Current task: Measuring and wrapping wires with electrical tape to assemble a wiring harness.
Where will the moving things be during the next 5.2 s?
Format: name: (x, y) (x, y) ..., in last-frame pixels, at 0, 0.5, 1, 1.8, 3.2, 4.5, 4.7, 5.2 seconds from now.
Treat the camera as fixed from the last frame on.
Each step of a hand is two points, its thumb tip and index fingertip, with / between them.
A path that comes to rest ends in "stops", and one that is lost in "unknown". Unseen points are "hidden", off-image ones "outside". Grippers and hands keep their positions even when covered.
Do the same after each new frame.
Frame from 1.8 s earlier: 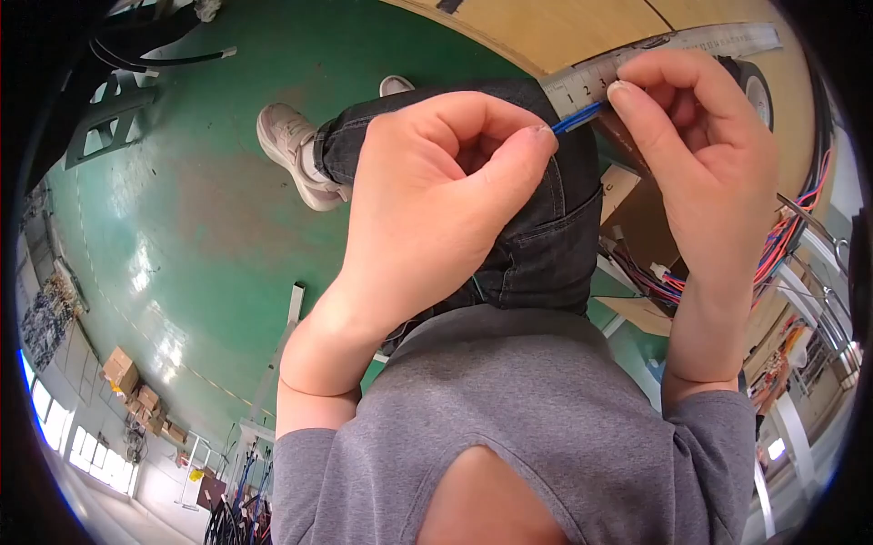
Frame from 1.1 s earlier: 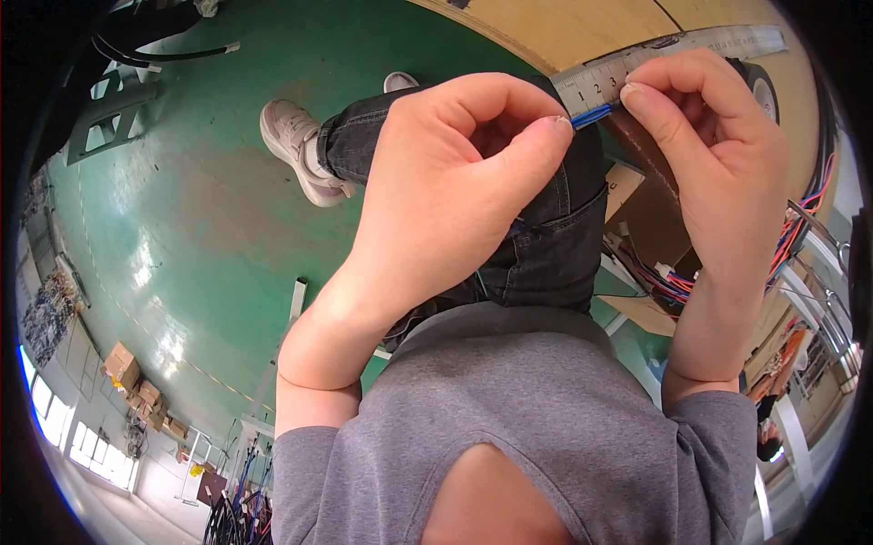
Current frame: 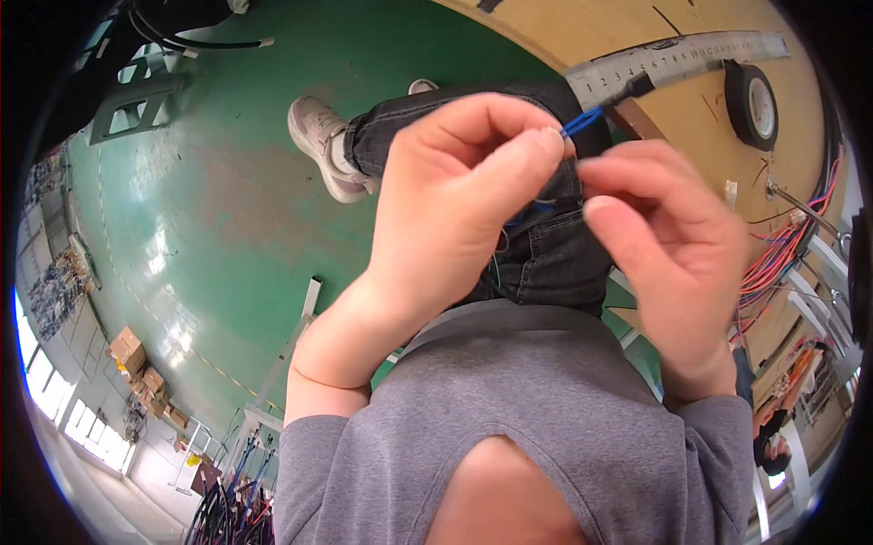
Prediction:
blue wire harness with black connectors: (576, 127) (586, 209) (527, 280) (567, 342) (671, 249) stops
steel ruler: (682, 56) (682, 56) (727, 52) (684, 71) (740, 172) stops
left hand: (549, 136)/(557, 136) (539, 164)/(536, 167) (567, 56)/(551, 88) (625, 212)/(610, 218) (696, 200)/(692, 194) stops
right hand: (606, 212)/(594, 189) (599, 207)/(594, 201) (535, 311)/(532, 312) (575, 359)/(580, 361) (674, 261)/(647, 256) (675, 259)/(653, 264) stops

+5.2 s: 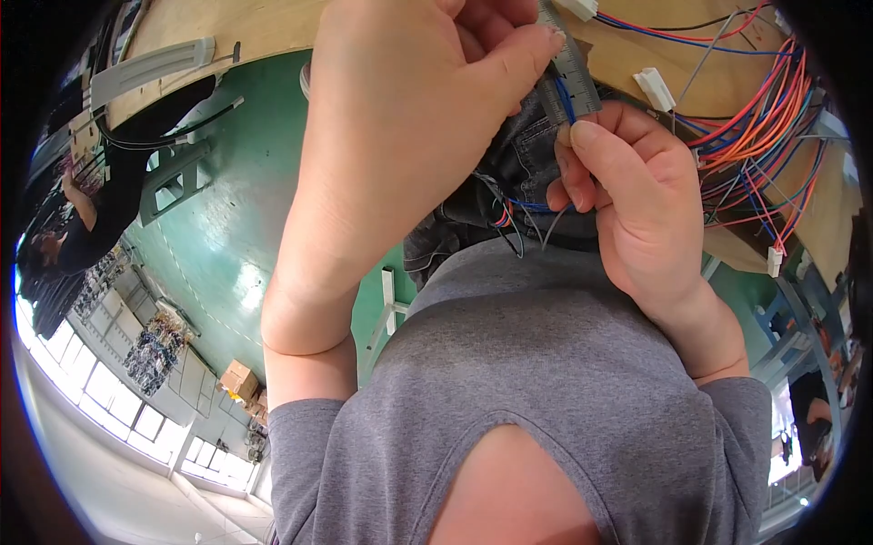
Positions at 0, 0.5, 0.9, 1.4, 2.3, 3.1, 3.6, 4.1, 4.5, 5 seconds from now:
blue wire harness with black connectors: (569, 112) (568, 110) (538, 197) (521, 193) (432, 174) (443, 187) (442, 195) (447, 197) (453, 190) (456, 204)
left hand: (543, 32)/(531, 29) (547, 41)/(537, 27) (526, 116)/(572, 91) (503, 138)/(537, 114) (405, 213)/(408, 208) (436, 226)/(438, 216) (433, 233)/(435, 224) (435, 234)/(436, 227) (442, 230)/(445, 224) (450, 233)/(452, 228)
right hand: (583, 130)/(561, 143) (580, 127)/(560, 141) (568, 124)/(554, 138) (560, 129)/(545, 141) unknown

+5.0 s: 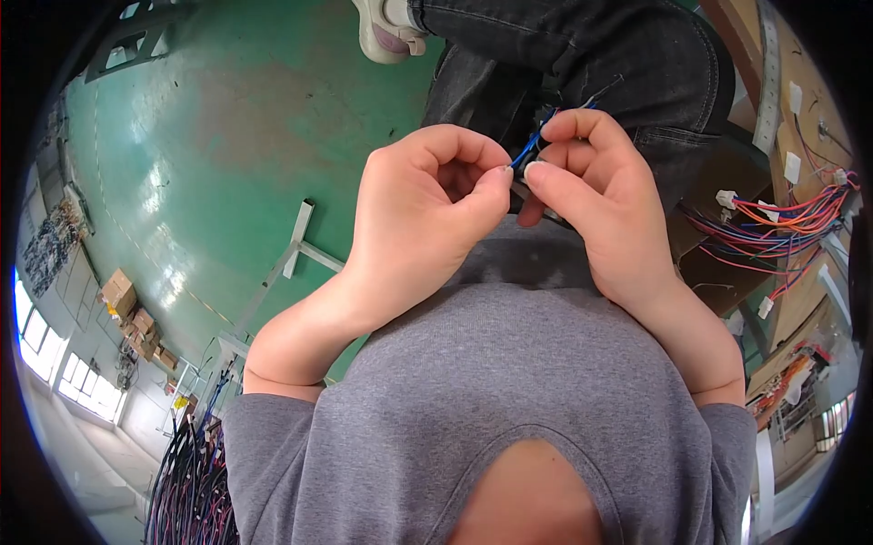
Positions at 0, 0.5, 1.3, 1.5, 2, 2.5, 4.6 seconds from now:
blue wire harness with black connectors: (529, 147) (532, 141) (530, 137) (577, 106) (486, 152) (480, 146) (507, 140)
black electrical tape roll: (543, 195) (543, 187) (529, 183) (524, 192) (499, 114) (466, 122) (475, 172)
left hand: (505, 175)/(504, 171) (500, 172)/(500, 169) (504, 171)/(506, 166) (501, 160)/(503, 163) (464, 165)/(453, 167) (452, 155)/(449, 153) (476, 152)/(475, 140)
right hand: (539, 168)/(545, 141) (553, 163)/(555, 141) (527, 150)/(518, 128) (517, 144)/(499, 132) (529, 145)/(529, 128) (499, 142)/(500, 134) (485, 92)/(503, 96)

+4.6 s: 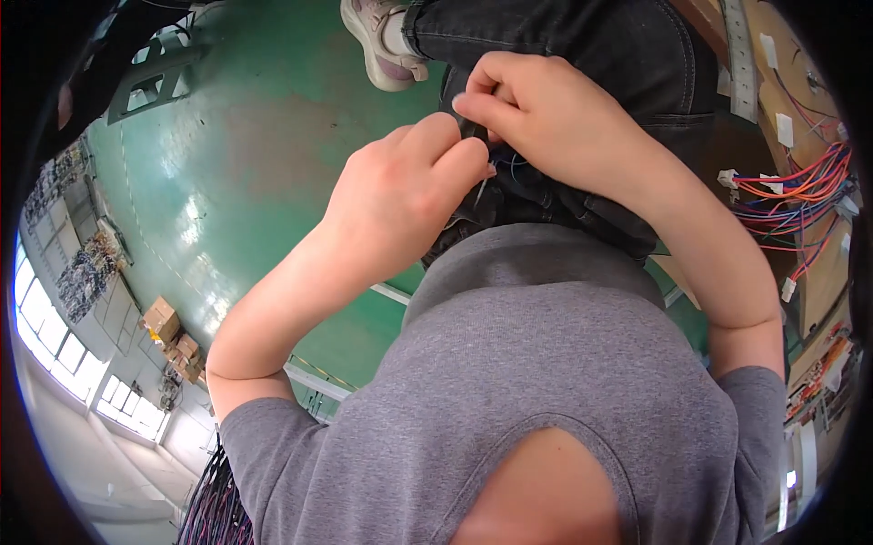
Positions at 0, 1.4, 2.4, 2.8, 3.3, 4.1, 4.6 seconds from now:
blue wire harness with black connectors: (502, 157) (457, 166) (444, 152) (462, 157) (503, 187) (693, 225) (703, 74)
black electrical tape roll: (475, 191) (539, 155) (440, 93) (519, 95) (538, 193) (502, 486) (637, 7)
left hand: (474, 172)/(469, 162) (444, 132)/(462, 166) (446, 164)/(426, 145) (434, 128)/(486, 160) (478, 200)/(479, 190) (589, 342)/(592, 203) unknown
right hand: (476, 115)/(496, 115) (576, 200)/(572, 120) (442, 77)/(443, 66) (562, 102)/(536, 37) (554, 191)/(553, 147) (617, 313)/(623, 268) (688, 76)/(663, 91)

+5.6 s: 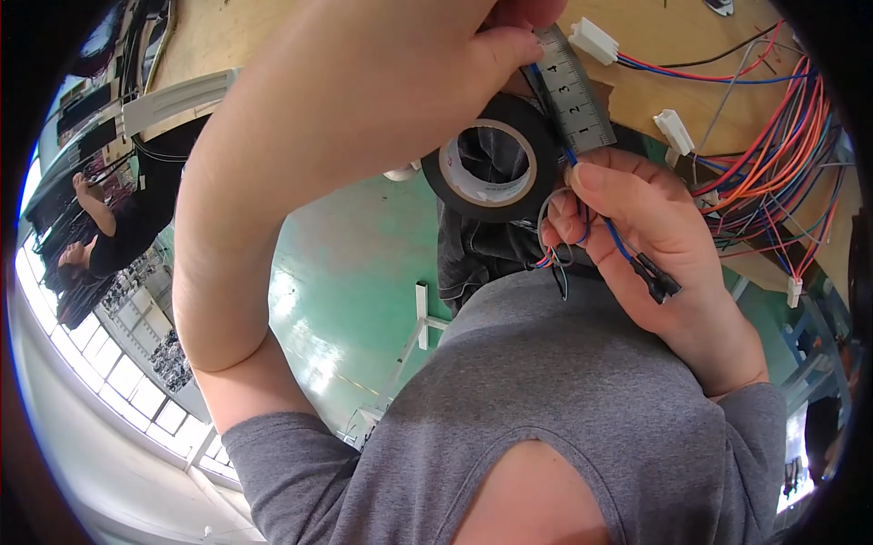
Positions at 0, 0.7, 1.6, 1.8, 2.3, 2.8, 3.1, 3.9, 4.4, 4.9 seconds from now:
blue wire harness with black connectors: (570, 161) (556, 146) (590, 171) (597, 171) (593, 166) (592, 165) (601, 224) (540, 307) (584, 297) (597, 290)
black electrical tape roll: (490, 158) (477, 146) (513, 164) (518, 165) (517, 161) (515, 160) (526, 215) (523, 280) (557, 251) (566, 247)
left hand: (526, 44)/(527, 6) (491, 42)/(494, 5) (552, 48)/(559, 31) (566, 47)/(573, 30) (554, 45)/(560, 30) (582, 35)/(589, 19) (532, 154)/(555, 156) (522, 317)/(498, 285) (563, 303)/(571, 279) (579, 290)/(587, 303)
right hand: (593, 169)/(573, 197) (582, 150)/(569, 184) (612, 175)/(587, 190) (615, 177)/(589, 191) (604, 171)/(590, 188) (599, 172)/(597, 182) (614, 216)/(606, 220) (575, 299)/(565, 302) (610, 290)/(604, 294) (618, 285)/(613, 286)

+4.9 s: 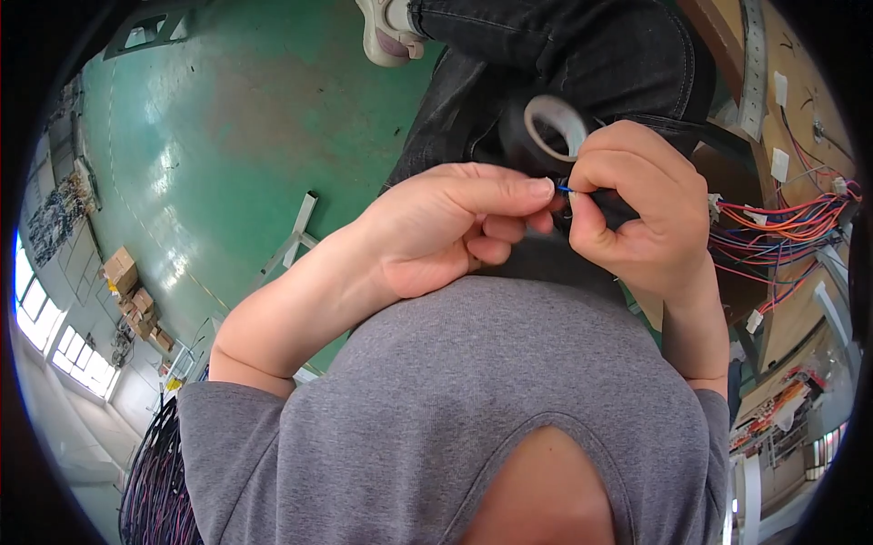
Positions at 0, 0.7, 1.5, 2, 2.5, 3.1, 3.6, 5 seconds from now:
blue wire harness with black connectors: (563, 189) (592, 160) (594, 163) (597, 160) (564, 175) (561, 152) (514, 164) (508, 170)
black electrical tape roll: (548, 131) (654, 92) (631, 77) (642, 87) (639, 212) (532, 235) (491, 227) (465, 66)
left hand: (541, 183)/(544, 202) (569, 146)/(578, 123) (576, 148)/(576, 121) (582, 143)/(577, 126) (563, 180)/(575, 182) (539, 148)/(539, 147) (490, 183)/(487, 174) (497, 172)/(520, 153)
right hand: (585, 196)/(593, 184) (616, 154)/(609, 132) (612, 157)/(597, 128) (658, 106)/(620, 72) (609, 307)/(640, 203) (646, 208)/(638, 168) (547, 172)/(540, 157) (495, 14)/(493, 7)

